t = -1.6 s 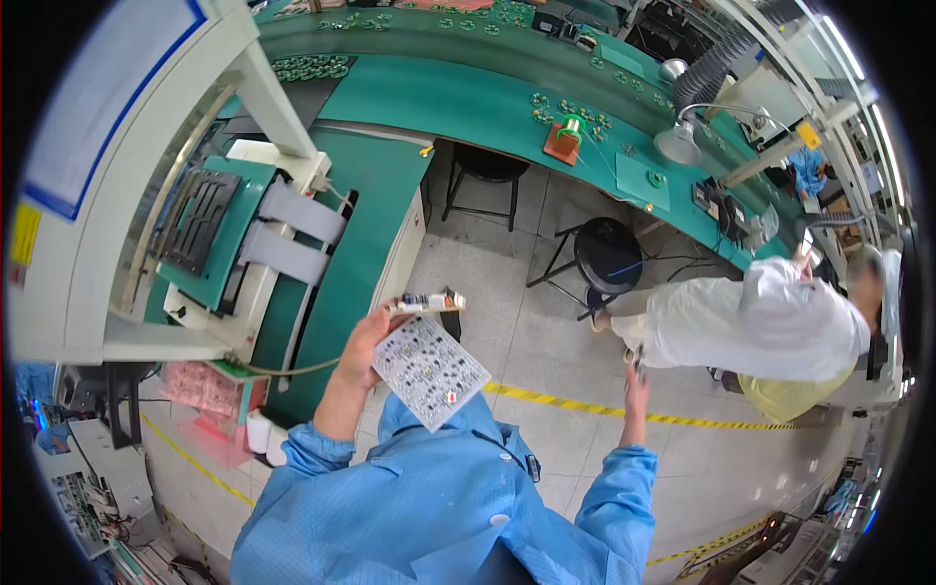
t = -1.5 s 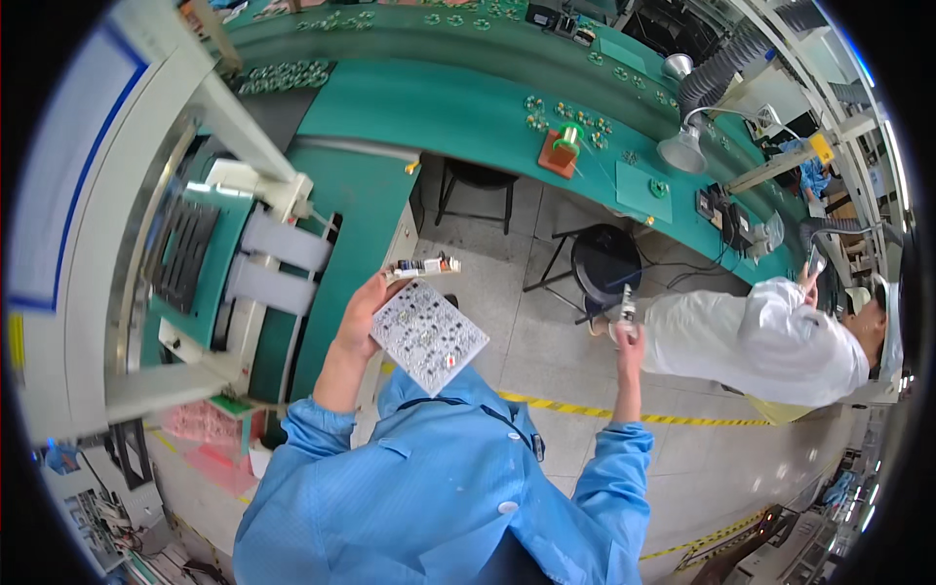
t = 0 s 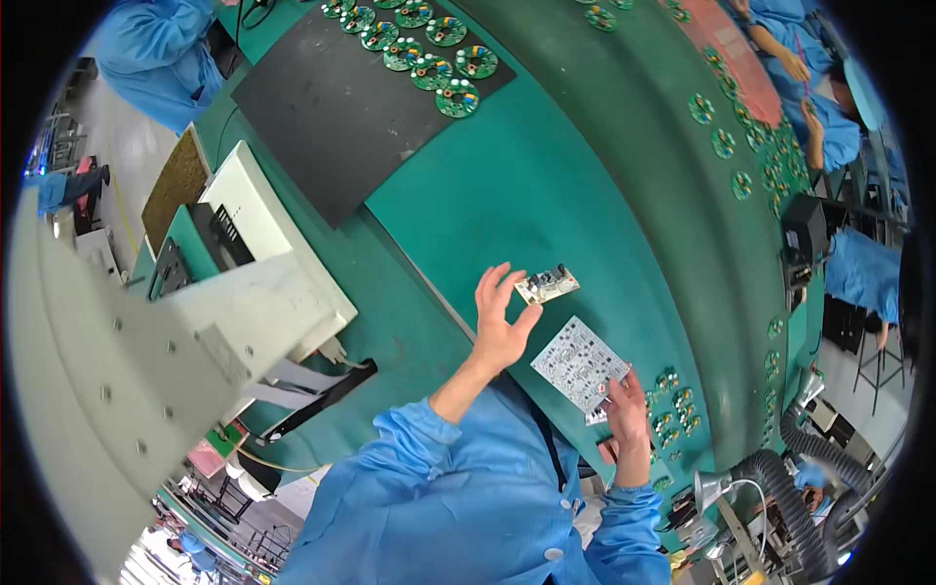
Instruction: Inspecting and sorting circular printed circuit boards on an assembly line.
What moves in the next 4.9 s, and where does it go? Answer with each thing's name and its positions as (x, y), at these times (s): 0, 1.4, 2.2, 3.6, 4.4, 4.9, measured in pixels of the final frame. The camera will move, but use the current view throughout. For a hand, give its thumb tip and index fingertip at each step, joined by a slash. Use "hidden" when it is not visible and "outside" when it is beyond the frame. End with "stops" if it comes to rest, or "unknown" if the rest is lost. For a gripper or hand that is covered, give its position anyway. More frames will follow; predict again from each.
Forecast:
narrow rectangular circuit board: (547, 285) (538, 276) (529, 264) stops
white rectangular circuit panel: (581, 364) (565, 372) (558, 348) (567, 354) stops
round green circuit board: (458, 98) (458, 98) (458, 98) (454, 101) (470, 148) (479, 156)
left hand: (536, 307)/(522, 272) (517, 317)/(508, 292) (516, 303)/(496, 266) (477, 114)/(420, 86) (501, 190)/(414, 101) (502, 200)/(428, 103)
right hand: (612, 382)/(615, 361) (596, 367)/(610, 347) (590, 350)/(605, 331) stops

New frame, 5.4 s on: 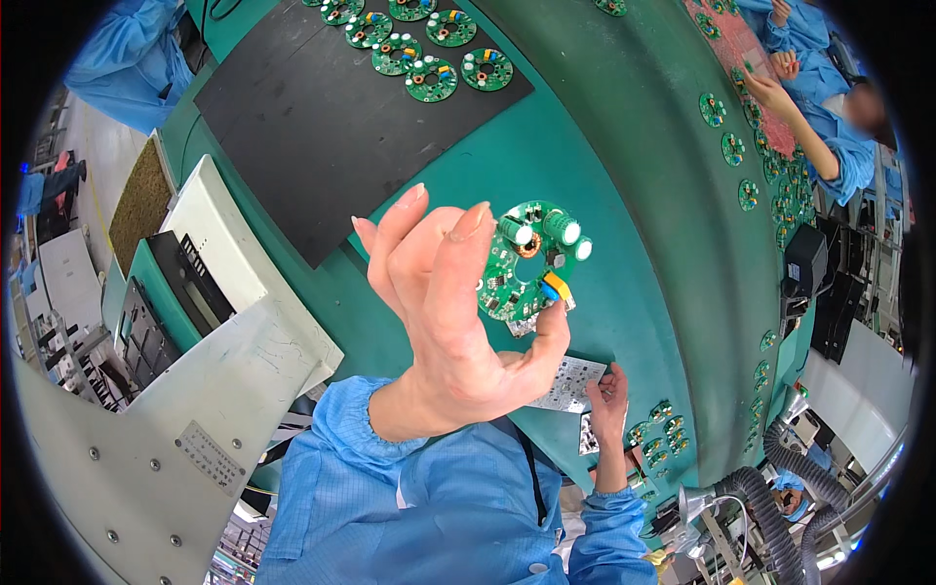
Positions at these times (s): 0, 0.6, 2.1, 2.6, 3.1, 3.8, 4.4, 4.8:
round green circuit board: (526, 263) (523, 260) (483, 178) (468, 122) (467, 113) stops
round green circuit board: hidden hidden hidden hidden hidden hidden (648, 445) (637, 425)
round green circuit board: hidden hidden hidden hidden hidden hidden (665, 466) (655, 446)
left hand: (547, 297)/(489, 204) (546, 296)/(481, 205) (509, 204)/(443, 128) (489, 140)/(442, 89) (488, 133)/(440, 87) (500, 148)/(454, 101) (605, 420)/(617, 394) (636, 412)/(652, 398)

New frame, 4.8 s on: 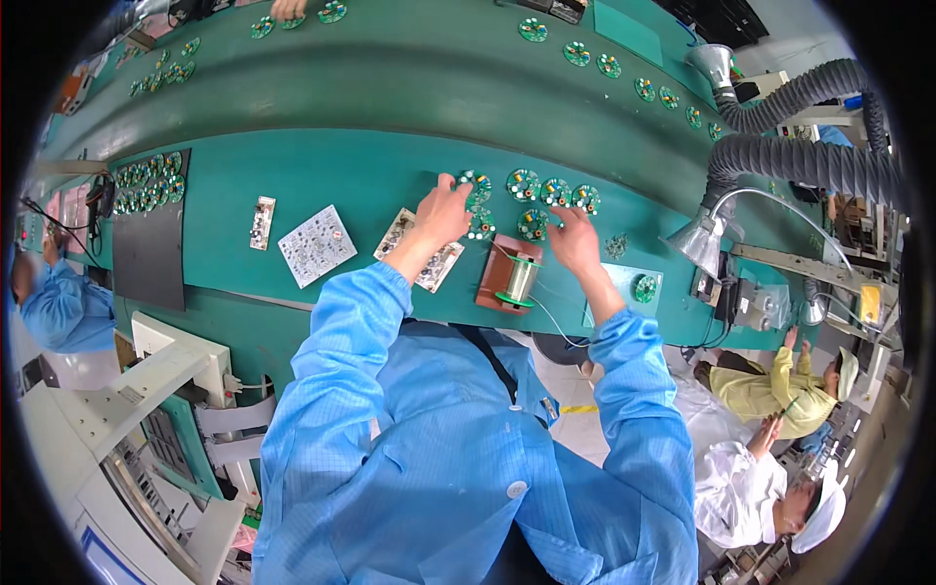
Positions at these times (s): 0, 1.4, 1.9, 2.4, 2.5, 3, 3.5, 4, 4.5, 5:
round green circuit board: (474, 187) (473, 199) (371, 152) (222, 160) (227, 162) (243, 143) (226, 145) (229, 151) (227, 147) (221, 156)
round green circuit board: (478, 222) (464, 228) (395, 179) (237, 162) (241, 162) (260, 146) (258, 146) (260, 147) (246, 156) (243, 154)
round green circuit board: (524, 184) (524, 184) (507, 200) (505, 194) (501, 193) (460, 169) (395, 152) (375, 150) stops
round green circuit board: (534, 224) (530, 225) (528, 220) (531, 219) (528, 220) (486, 192) (421, 177) (381, 184) (291, 148) (263, 156)
left hand: (466, 214)/(467, 189) (466, 211)/(468, 201) (379, 176)/(373, 158) (231, 167)/(222, 162) (237, 167)/(226, 163) (255, 146)/(243, 143) (235, 166)/(235, 156) (271, 157)/(263, 142) (245, 154)/(230, 136) (243, 159)/(225, 145)
right hand: (553, 226)/(556, 207) (538, 223)/(529, 207) (532, 218)/(527, 196) (536, 217)/(533, 197) (534, 220)/(531, 198) (497, 191)/(492, 176) (429, 173)/(426, 161) (391, 182)/(388, 169) (307, 181)/(298, 162) (282, 180)/(277, 149)

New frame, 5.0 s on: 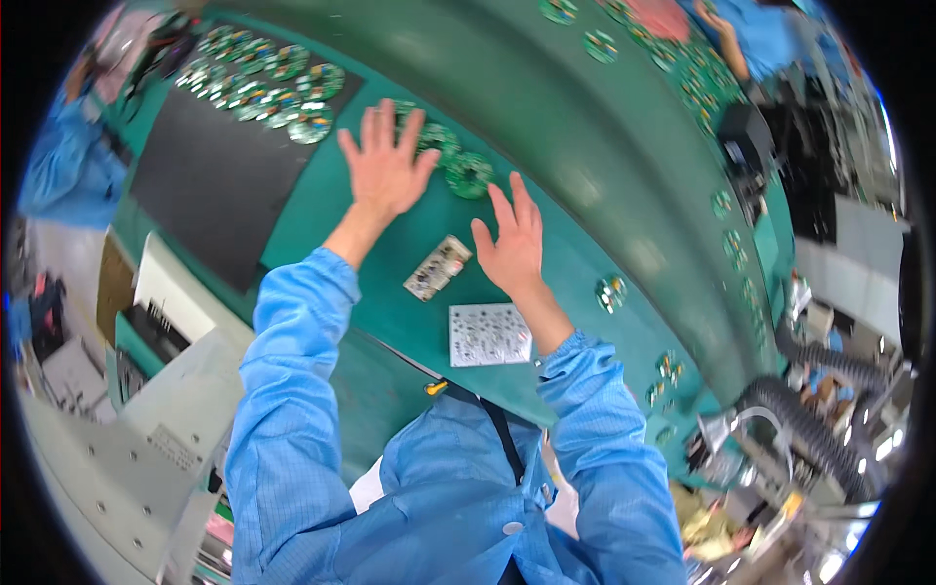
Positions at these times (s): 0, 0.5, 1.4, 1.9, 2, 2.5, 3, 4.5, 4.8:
round green circuit board: (610, 292) (604, 290) (518, 199) (501, 198) stops
round green circuit board: (665, 364) (665, 364) (665, 364) (665, 364) (665, 364) (667, 355) (658, 353) (374, 164) (365, 160)
round green circuit board: (676, 373) (676, 373) (676, 373) (676, 373) (676, 373) (676, 373) (676, 373) (490, 268) (392, 200)
round green circuit board: (655, 393) (655, 393) (655, 393) (654, 388) (652, 384) (635, 429) (630, 447) (525, 322) (438, 250)
left hand: (433, 151)/(417, 112) (476, 196)/(484, 159) (460, 184)/(453, 139) (570, 241)/(583, 189) (618, 296)/(638, 250) (651, 374)/(670, 360) (647, 361)/(660, 358) (360, 155)/(343, 151) (369, 177)/(350, 164)
right hand: (479, 224)/(497, 186) (585, 290)/(623, 278) (498, 238)/(507, 202) (649, 383)/(664, 384) (644, 378)/(661, 382) (635, 417)/(635, 410) (630, 436)/(631, 428) (504, 268)/(509, 289) (427, 203)/(429, 217)

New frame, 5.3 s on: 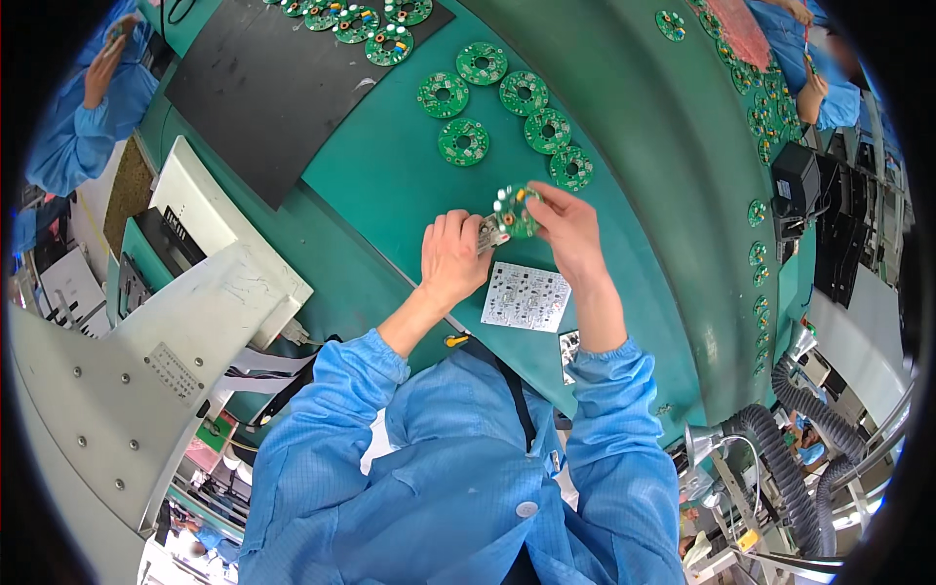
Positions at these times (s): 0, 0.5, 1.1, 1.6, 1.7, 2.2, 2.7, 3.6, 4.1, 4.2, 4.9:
narrow rectangular circuit board: (484, 235) (451, 261) (517, 320) (526, 335) (528, 335) (554, 330) (554, 345) stops
white rectangular circuit panel: (525, 297) (527, 298) (641, 306) (652, 335) stops
cream circuit panel with components: (572, 355) (572, 355) (572, 355) (581, 334) (581, 336) (592, 350) (590, 363) stops
round green circuit board: (516, 211) (499, 178) stops
strand of solder wire: hidden hidden hidden hidden hidden hidden (602, 439) hidden hidden hidden (601, 414)
left hand: (485, 250)/(479, 220) (450, 275)/(436, 250) (510, 331)/(499, 306) (520, 340)/(505, 319) (521, 337)/(508, 319) (547, 335)/(538, 315) (539, 307)/(524, 310) (499, 264)/(501, 240) (462, 251)/(456, 220) (403, 166)/(391, 139) (336, 57)/(337, 40)
right hand: (529, 197)/(523, 190) (499, 306)/(516, 249) (616, 331)/(666, 295) (555, 358)/(608, 324) (555, 357)/(610, 324) (575, 344)/(628, 349) (589, 391)/(609, 379) (609, 405)/(616, 394) (602, 396)/(606, 386) (606, 392)/(609, 382) (603, 422)/(607, 412)

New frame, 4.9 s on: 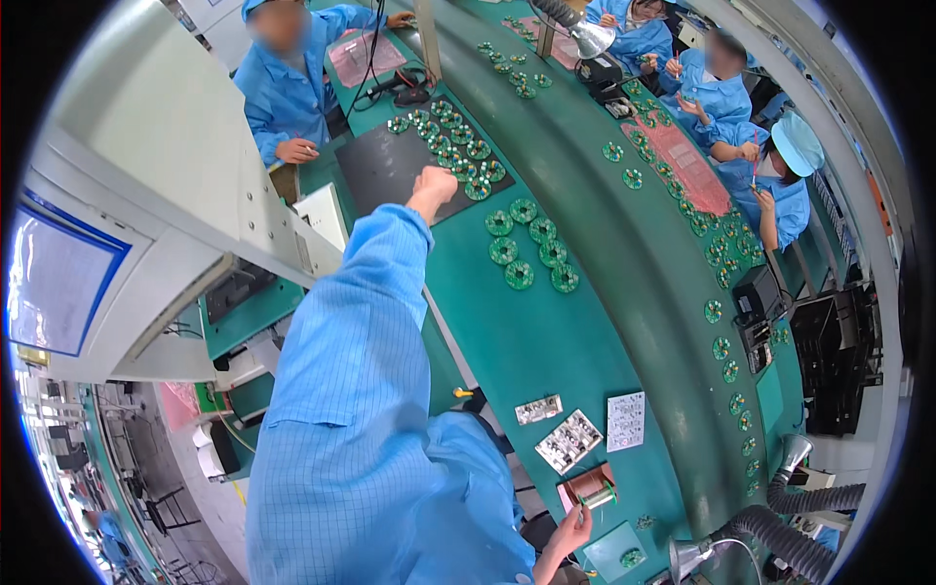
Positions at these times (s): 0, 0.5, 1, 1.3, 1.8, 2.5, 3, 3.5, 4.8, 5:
black round stool: (547, 544) (547, 544) (547, 544) (547, 544) (547, 544) (547, 544) (547, 544) (547, 544) (504, 550) (509, 542)
left hand: (448, 182)/(450, 175) (517, 344)/(533, 332) (595, 499)/(594, 482) (591, 506)/(599, 492) (577, 526)/(575, 524) (544, 536)/(559, 538) outside outside (481, 533)/(473, 526) (481, 534)/(464, 526)
right hand: (577, 509)/(583, 505) (590, 519)/(596, 515) (572, 507)/(563, 506) (575, 505)/(565, 511) (570, 508)/(569, 500) (555, 513)/(551, 509) outside/(522, 580) outside (515, 534)/(520, 532) (508, 538)/(510, 538)

